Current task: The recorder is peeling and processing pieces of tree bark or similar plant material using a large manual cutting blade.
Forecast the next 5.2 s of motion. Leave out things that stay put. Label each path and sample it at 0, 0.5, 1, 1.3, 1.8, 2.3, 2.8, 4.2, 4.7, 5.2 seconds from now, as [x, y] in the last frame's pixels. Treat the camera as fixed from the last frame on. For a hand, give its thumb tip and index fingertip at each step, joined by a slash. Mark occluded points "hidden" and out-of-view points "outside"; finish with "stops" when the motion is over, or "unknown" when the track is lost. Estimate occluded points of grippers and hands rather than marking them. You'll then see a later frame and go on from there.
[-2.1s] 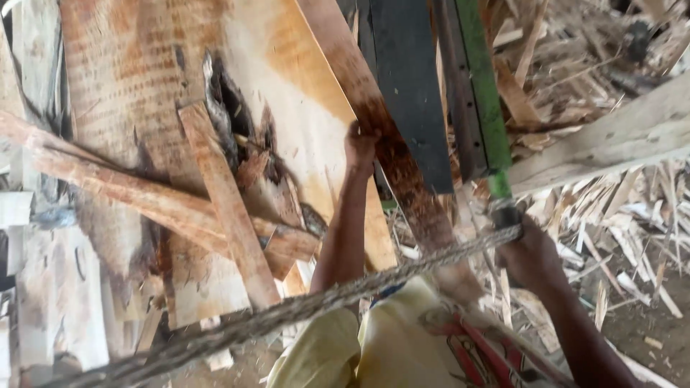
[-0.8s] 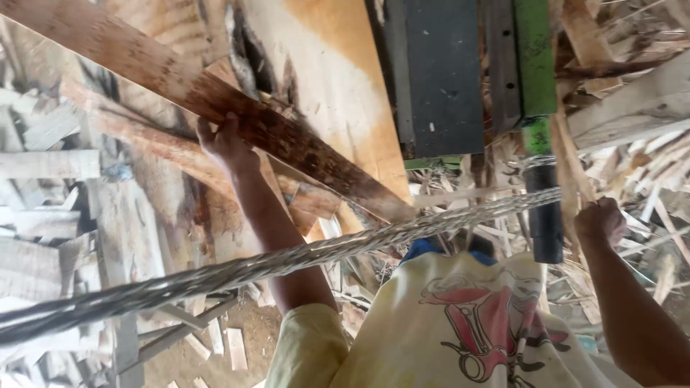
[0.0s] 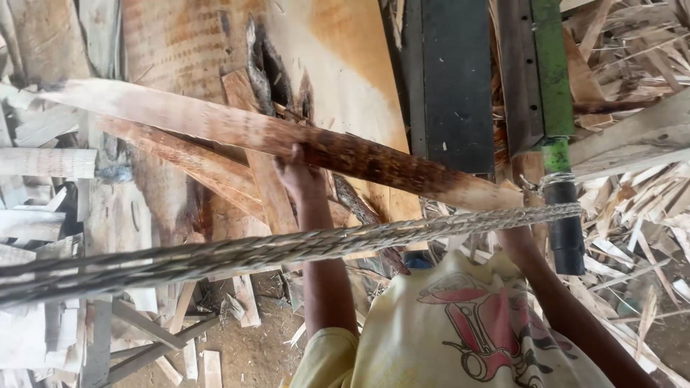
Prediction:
green lever cutting blade: [541, 81] [541, 81] [541, 81] [541, 81] [537, 56] [529, 67] [536, 50] [514, 70] [547, 50] [549, 83]
reddish veneer strip with dark patch: [286, 140] [256, 119] [298, 154] [302, 156] [378, 118] [402, 114] [381, 75] [387, 110] [381, 138] [379, 186]
left hand: [291, 147]/[277, 144] [328, 148]/[304, 142] [317, 162]/[302, 151] [276, 161]/[274, 150] [376, 126]/[376, 120] [402, 116]/[401, 114] [398, 129]/[403, 121] [378, 103]/[372, 108] [377, 152]/[377, 146] [380, 212]/[376, 201]
right hand: [488, 221]/[490, 218] [529, 216]/[530, 202] [512, 214]/[492, 217] [585, 186]/[571, 177] [541, 233]/[564, 187] [540, 206]/[540, 199] [542, 220]/[558, 201] [514, 225]/[533, 209] [552, 221]/[564, 212] [479, 256]/[481, 235]

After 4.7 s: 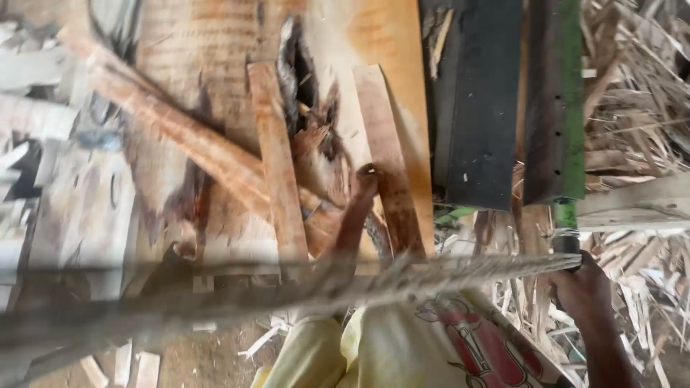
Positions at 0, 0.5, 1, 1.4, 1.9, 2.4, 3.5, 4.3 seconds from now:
reddish veneer strip with dark patch: [388, 162] [382, 208] [289, 152] [254, 146] [232, 149] [235, 183] [310, 297] [280, 285]
short orange veneer strip: [278, 167] [278, 167] [278, 167] [280, 138] [254, 138] [241, 174] [314, 284] hidden
long orange veneer strips: [199, 145] [199, 145] [199, 145] [172, 127] [121, 90] [100, 130] [156, 290] hidden
left hand: [382, 174]/[383, 168] [379, 234]/[376, 222] [282, 191]/[268, 183] [267, 191]/[271, 193] [275, 194]/[288, 197] [245, 188]/[260, 184] [305, 316]/[321, 301] [258, 285]/[255, 274]
right hand: [546, 270]/[556, 263] [467, 292]/[471, 271] [333, 213]/[333, 198] [294, 190]/[313, 160] [281, 196]/[294, 172] [293, 239]/[290, 203] [373, 343]/[375, 311] [274, 273]/[292, 249]

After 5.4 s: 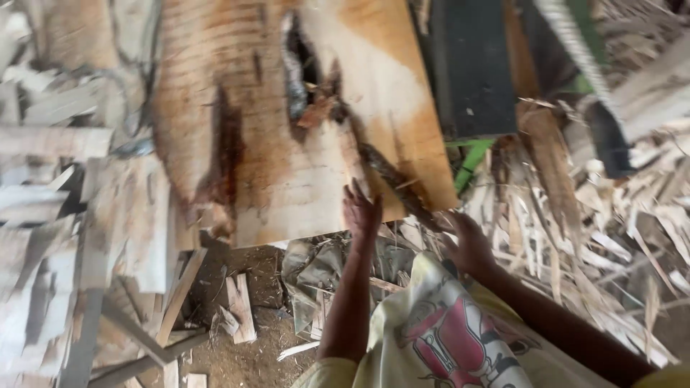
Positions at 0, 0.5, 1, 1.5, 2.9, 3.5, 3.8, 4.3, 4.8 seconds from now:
long pale veneer strip: [542, 151] [542, 151] [542, 151] [558, 132] outside [478, 28] [469, 43] [454, 42] [467, 64]
short curled pale wood piece: [347, 156] [406, 153] [399, 104] [384, 99] stops
small thin wood sliver: hidden hidden hidden hidden outside [600, 21] [578, 40] hidden hidden
left hand: [382, 196]/[351, 178] [408, 187]/[405, 177] [431, 157]/[411, 147] [452, 157]/[435, 147] outside [474, 52]/[475, 51] [470, 74]/[473, 76] [432, 57]/[442, 55] [461, 119]/[459, 116]
right hand: [441, 236]/[445, 211] [480, 212]/[478, 202] [573, 188]/[612, 168] [550, 152]/[581, 145] outside [651, 15]/[644, 1] [684, 90]/outside [665, 57]/[680, 27] [615, 110]/[633, 76]

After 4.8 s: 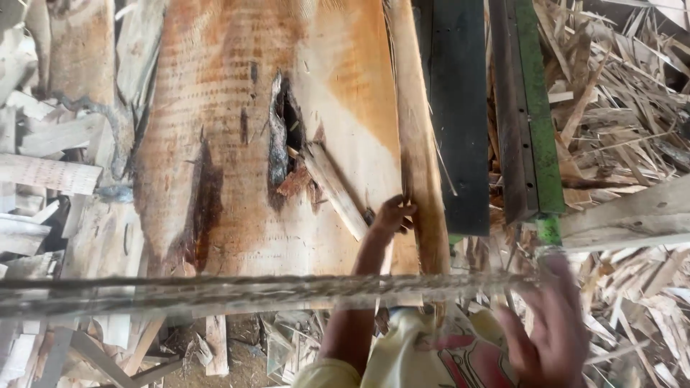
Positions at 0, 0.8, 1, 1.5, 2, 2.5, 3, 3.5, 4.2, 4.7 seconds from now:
green lever cutting blade: [528, 124] [528, 124] [528, 124] [528, 124] [528, 124] [510, 122] [499, 136] [507, 138] [526, 149] [526, 149]
long pale veneer strip: [420, 156] [459, 158] [460, 151] [402, 123] [315, 143] [350, 161] [331, 160] [292, 139] [346, 179] [401, 179]
left hand: [413, 206]/[414, 200] [437, 146]/[450, 157] [444, 131]/[448, 142] [411, 117]/[410, 118] [352, 131]/[352, 142] [390, 151]/[398, 168] [390, 148]/[395, 161] [370, 144]/[375, 151] [384, 195]/[378, 193] [405, 211]/[398, 212]
right hand: [505, 298]/[527, 265] [511, 254]/[504, 252] [529, 272]/[521, 271] [548, 258]/[537, 261] [557, 272]/[566, 234] [510, 276]/[531, 236] [504, 279]/[515, 260] [530, 289]/[532, 270] [484, 278]/[485, 267] [565, 277]/[533, 267]

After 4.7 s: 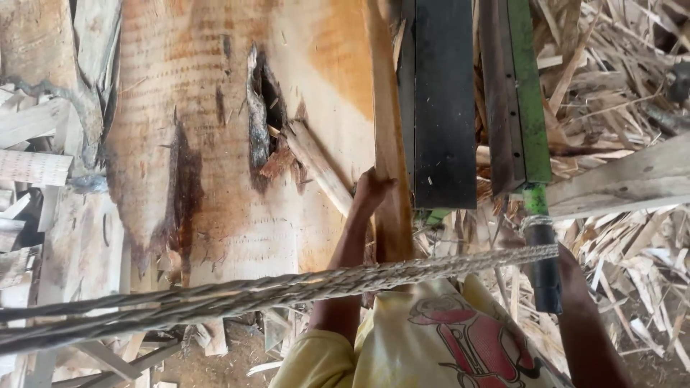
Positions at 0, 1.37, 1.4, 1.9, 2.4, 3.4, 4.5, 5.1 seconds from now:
green lever cutting blade: [517, 108] [519, 85] [512, 86] [497, 98] [499, 93] [487, 98] [480, 98] [485, 107]
long pale veneer strip: [390, 151] [350, 121] [351, 121] [341, 114] [419, 154] [453, 102] [440, 101] [413, 127]
left hand: [396, 183]/[389, 185] [349, 129]/[348, 130] [349, 129]/[349, 129] [348, 124]/[352, 124] [412, 189]/[403, 173] [438, 147]/[438, 130] [425, 136]/[424, 117] [386, 185]/[389, 176]
right hand: [558, 238]/[525, 231] [552, 228]/[545, 210] [557, 218]/[539, 203] [506, 250]/[510, 230] [512, 258]/[520, 240] [495, 247]/[517, 225] [486, 243]/[499, 233] [489, 257]/[506, 247]

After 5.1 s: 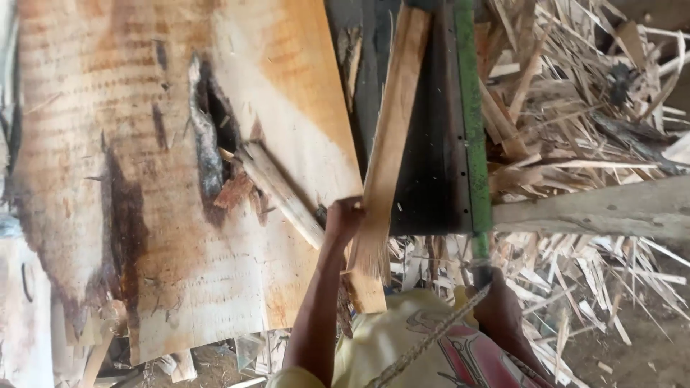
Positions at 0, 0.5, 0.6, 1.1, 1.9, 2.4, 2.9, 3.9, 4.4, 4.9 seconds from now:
green lever cutting blade: [469, 135] [473, 137] [479, 138] [511, 151] stops
long pale veneer strip: [390, 145] [356, 151] [361, 149] [390, 176] [389, 181] [401, 168] [403, 169] [389, 177] [392, 180] [404, 188]
left hand: [362, 209]/[365, 198] [350, 220]/[352, 211] [357, 215]/[360, 204] [396, 227]/[392, 223] [376, 194]/[391, 194] [405, 191]/[398, 187] [415, 198]/[402, 195] [396, 211]/[396, 209] [406, 228]/[394, 232] [408, 260]/[406, 252]
right hand: [468, 285]/[484, 272] [476, 284]/[495, 269] [483, 284]/[500, 272] [438, 279]/[435, 257] [433, 275]/[428, 286] [448, 255]/[427, 266] [434, 260]/[439, 263] [412, 218]/[418, 210] [407, 194]/[411, 197] [420, 202]/[417, 203]

